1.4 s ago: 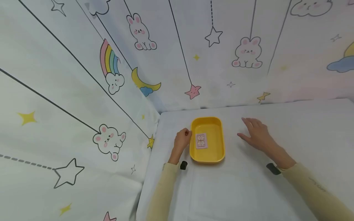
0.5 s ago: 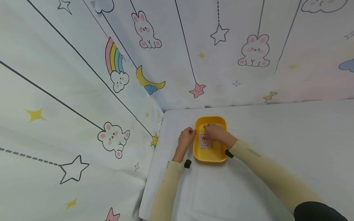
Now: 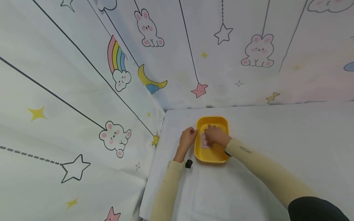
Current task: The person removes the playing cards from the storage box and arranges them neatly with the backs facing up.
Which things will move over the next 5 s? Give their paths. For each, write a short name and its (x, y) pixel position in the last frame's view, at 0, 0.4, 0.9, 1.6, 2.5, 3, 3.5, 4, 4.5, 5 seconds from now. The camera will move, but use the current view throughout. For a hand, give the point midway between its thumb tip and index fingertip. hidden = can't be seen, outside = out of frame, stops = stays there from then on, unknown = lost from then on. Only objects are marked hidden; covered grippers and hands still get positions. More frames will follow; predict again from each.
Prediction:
pink-backed playing card: (206, 141) (206, 140) (208, 138) (209, 137) (232, 133) (242, 140) (243, 142) stops
right hand: (209, 140) (208, 136) (209, 130) (213, 132) (237, 127) (246, 134) (247, 137) (246, 137) (242, 132) (224, 126)

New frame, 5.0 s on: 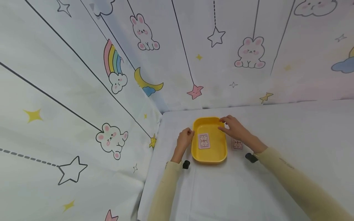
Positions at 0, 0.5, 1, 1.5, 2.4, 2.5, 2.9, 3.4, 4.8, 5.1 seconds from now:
pink-backed playing card: (204, 141) (204, 141) (204, 141) (204, 141) (205, 139) (205, 138) (207, 138) (218, 135) (250, 141) (252, 143)
right hand: (220, 126) (204, 130) (204, 139) (205, 139) (208, 134) (208, 134) (210, 133) (221, 130) (252, 135) (253, 138)

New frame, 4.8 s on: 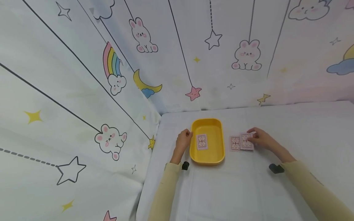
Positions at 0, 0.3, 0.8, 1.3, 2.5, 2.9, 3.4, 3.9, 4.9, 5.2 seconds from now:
right hand: (249, 136) (250, 139) (251, 139) (251, 140) (222, 128) (209, 129) (204, 136) (205, 142) (203, 135) (205, 135)

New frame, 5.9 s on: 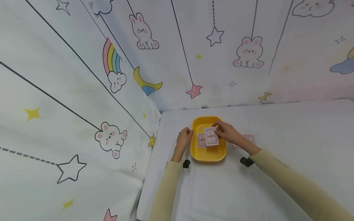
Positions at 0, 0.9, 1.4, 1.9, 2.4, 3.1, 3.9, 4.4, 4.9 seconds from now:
pink-backed playing card: (211, 136) (235, 137) (249, 137) (264, 142) stops
right hand: (215, 130) (240, 130) (254, 129) (266, 135) (266, 137) (266, 134) (241, 129) (223, 127) (204, 127)

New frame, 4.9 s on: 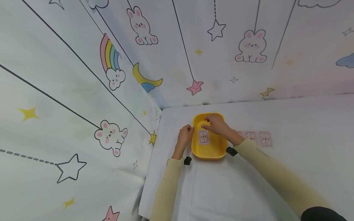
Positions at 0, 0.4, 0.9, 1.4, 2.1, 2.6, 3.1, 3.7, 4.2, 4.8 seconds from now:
pink-backed playing card: (204, 137) (204, 137) (204, 137) (203, 136) (203, 132) (209, 129) (227, 128) (249, 129) (269, 134) (281, 140)
right hand: (205, 124) (204, 131) (206, 136) (206, 132) (207, 127) (213, 123) (231, 122) (254, 122) (274, 128) (285, 133)

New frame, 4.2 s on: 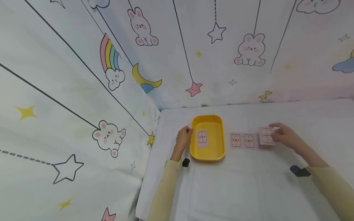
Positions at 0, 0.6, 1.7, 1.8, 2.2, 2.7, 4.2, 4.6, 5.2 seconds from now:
pink-backed playing card: (267, 136) (279, 142) stops
right hand: (272, 130) (283, 136) (281, 133) (279, 131) (261, 123) (230, 118) (206, 136) (205, 131) (206, 126)

